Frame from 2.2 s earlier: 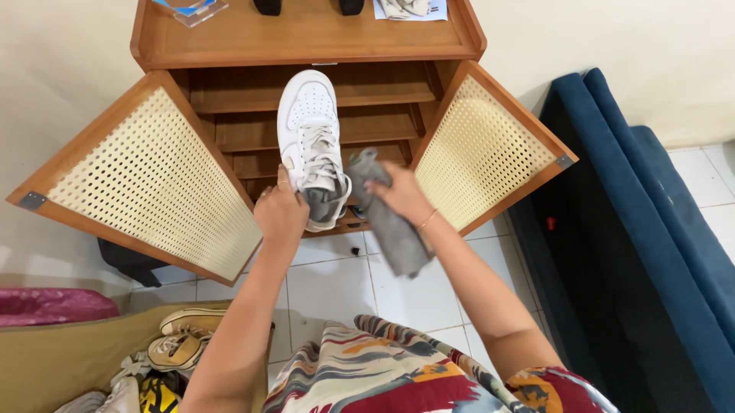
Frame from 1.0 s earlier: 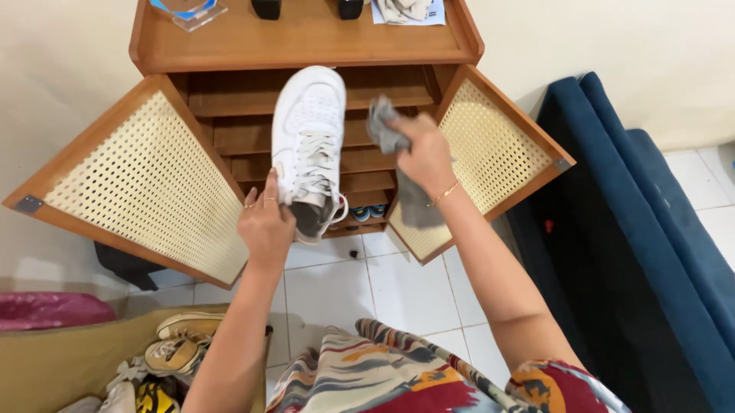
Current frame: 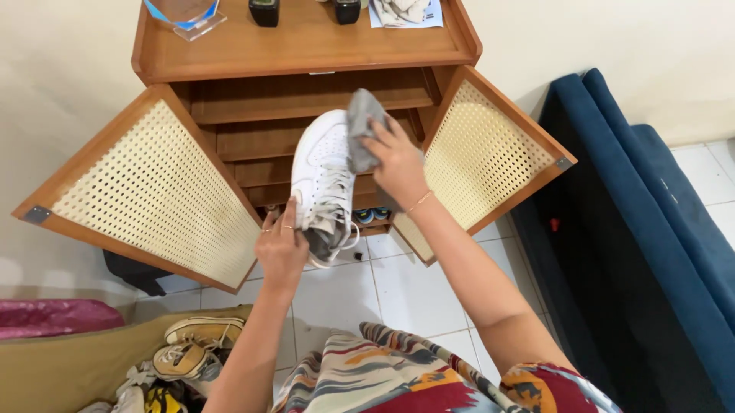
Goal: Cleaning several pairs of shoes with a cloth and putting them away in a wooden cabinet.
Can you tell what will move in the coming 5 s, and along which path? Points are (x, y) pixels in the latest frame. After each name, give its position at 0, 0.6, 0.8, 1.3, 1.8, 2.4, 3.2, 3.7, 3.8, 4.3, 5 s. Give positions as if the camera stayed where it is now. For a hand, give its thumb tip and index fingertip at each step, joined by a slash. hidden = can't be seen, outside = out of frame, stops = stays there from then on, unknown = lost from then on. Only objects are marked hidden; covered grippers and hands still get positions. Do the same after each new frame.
white leather sneaker: (323, 184) (321, 204) (325, 227) (320, 169) (313, 178) (316, 176) (288, 159) (319, 179) (316, 177) (322, 193) (323, 192)
gray cleaning cloth: (367, 132) (378, 149) (361, 154) (376, 130) (376, 163) (380, 158) (319, 189) (346, 183) (332, 199) (349, 164) (358, 135)
left hand: (288, 228)/(290, 196) (292, 228)/(302, 201) (296, 227)/(300, 209) (284, 221)/(285, 187) (279, 226)/(279, 192) (291, 229)/(280, 197) (278, 216)/(272, 195) (290, 224)/(286, 193) (289, 228)/(284, 198) (294, 234)/(295, 203) (290, 233)/(293, 202)
right hand: (382, 160)/(361, 140) (332, 169)/(321, 157) (321, 192)/(307, 185) (397, 162)/(379, 138) (390, 168)/(376, 141) (389, 159)/(385, 129) (337, 219)/(316, 197) (336, 209)/(312, 196) (350, 223)/(330, 216) (362, 194)/(347, 176) (367, 145)/(354, 118)

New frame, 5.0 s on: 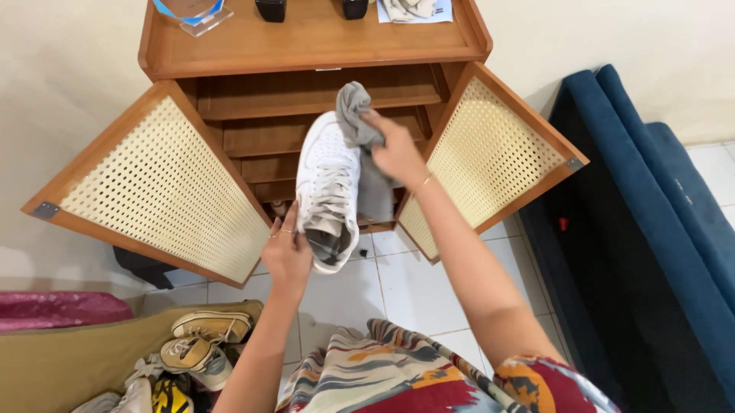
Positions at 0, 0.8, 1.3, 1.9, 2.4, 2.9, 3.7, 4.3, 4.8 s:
white leather sneaker: (328, 189) (311, 166) (342, 207) (324, 220) (315, 196) (314, 205) (294, 165) (299, 175) (300, 180)
gray cleaning cloth: (363, 132) (362, 200) (380, 210) (372, 217) (370, 219) (328, 215) (376, 210) (359, 194) (381, 223)
left hand: (295, 231)/(298, 200) (298, 205)/(290, 185) (365, 239)/(342, 216) (315, 203)/(315, 207) (265, 185)/(297, 180) (252, 197)/(292, 186) (246, 187)/(264, 173) (259, 189)/(276, 179) (324, 223)/(325, 212)
right hand: (372, 142)/(359, 115) (336, 204)/(350, 164) (365, 192)/(365, 184) (361, 194)/(346, 169) (377, 215)/(361, 192) (348, 233)/(335, 220) (388, 208)/(379, 189) (373, 221)/(358, 197) (360, 181)/(353, 175)

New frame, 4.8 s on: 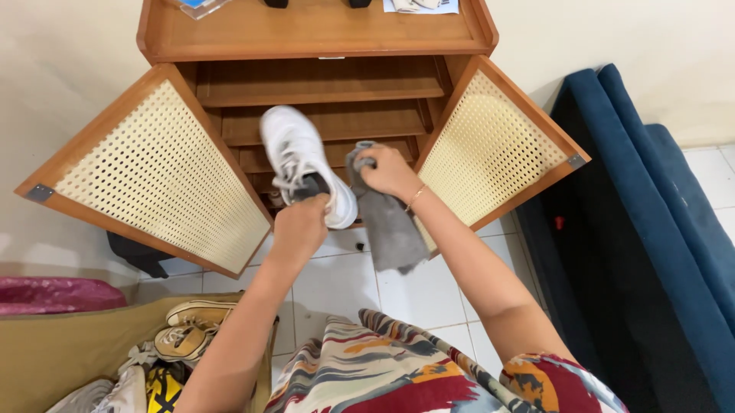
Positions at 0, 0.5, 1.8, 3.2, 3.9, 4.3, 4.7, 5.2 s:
white leather sneaker: (303, 164) (325, 172) (368, 223) (388, 207) (390, 201) (382, 203) (380, 201) (384, 207)
gray cleaning cloth: (382, 212) (377, 232) (399, 279) (416, 247) (396, 230) (393, 231) (390, 232) (381, 234)
left hand: (326, 209)/(327, 198) (342, 213)/(341, 204) (360, 239)/(353, 229) (381, 204)/(376, 193) (384, 185)/(380, 183) (382, 191)/(377, 197) (375, 197)/(371, 186) (370, 210)/(361, 207)
right hand: (364, 168)/(357, 162) (356, 182)/(361, 179) (387, 234)/(392, 237) (396, 220)/(399, 203) (397, 190)/(401, 192) (388, 196)/(393, 186) (387, 197)/(394, 185) (383, 202)/(381, 203)

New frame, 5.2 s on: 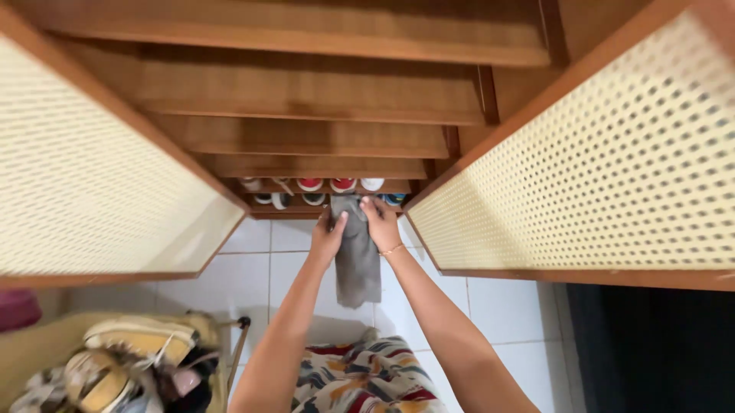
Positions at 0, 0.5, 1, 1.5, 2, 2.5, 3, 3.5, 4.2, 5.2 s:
gray cleaning cloth: (356, 247) (230, 295) outside outside outside outside outside outside outside (172, 401)
white leather sneaker: outside outside outside outside outside outside outside outside outside (220, 371)
left hand: (343, 212)/(332, 204) (178, 284)/(151, 271) outside outside outside outside outside outside outside outside/(139, 400)
right hand: (363, 202)/(361, 200) (248, 278)/(236, 251) outside outside outside outside outside outside outside outside

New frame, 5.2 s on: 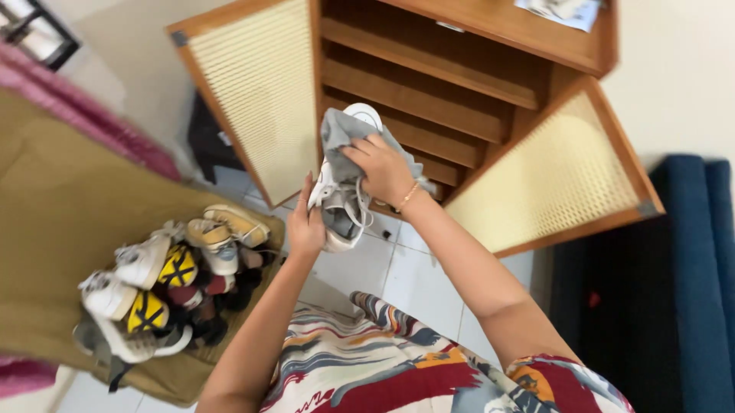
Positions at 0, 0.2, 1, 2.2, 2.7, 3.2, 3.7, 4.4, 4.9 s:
gray cleaning cloth: (358, 143) (414, 155) (452, 116) (437, 166) (421, 187) (424, 202) (435, 195) (444, 143) (415, 133)
white leather sneaker: (345, 184) (370, 160) (399, 135) (379, 112) (382, 112) (398, 143) (404, 153) (386, 158) (393, 144)
left hand: (317, 205)/(311, 172) (335, 188)/(333, 161) (346, 168)/(354, 144) (339, 134)/(347, 122) (348, 130)/(355, 126) (390, 140)/(377, 112) (407, 154)/(407, 139) (389, 136)/(401, 123) (371, 113)/(382, 118)
right hand: (364, 172)/(343, 150) (423, 167)/(408, 147) (451, 102)/(454, 72) (440, 156)/(442, 128) (426, 161)/(430, 143) (416, 155)/(425, 146) (424, 151)/(427, 136) (415, 149)/(406, 119) (408, 165)/(396, 143)

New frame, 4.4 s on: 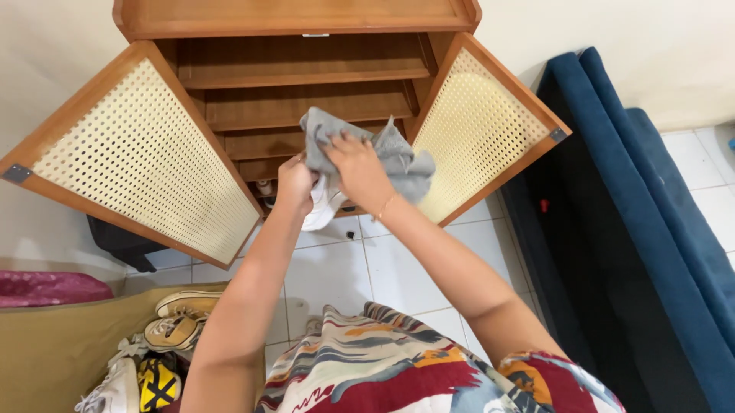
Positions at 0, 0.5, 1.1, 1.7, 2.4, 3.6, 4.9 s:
gray cleaning cloth: (370, 153) (339, 155) (344, 188) (329, 150) (338, 148) (367, 195) (338, 101)
white leather sneaker: (322, 195) (323, 172) (301, 145) (306, 170) (303, 187) (300, 142) (324, 166)
left hand: (315, 164)/(321, 146) (288, 145)/(301, 145) (258, 143)/(270, 135) (277, 154)/(283, 149) (285, 150)/(290, 146) (306, 176)/(287, 155) (300, 203)/(296, 158)
right hand: (345, 169)/(324, 145) (346, 187)/(325, 172) (335, 218)/(325, 211) (341, 184)/(322, 158) (343, 174)/(313, 157) (345, 164)/(344, 133) (348, 130)/(333, 121)

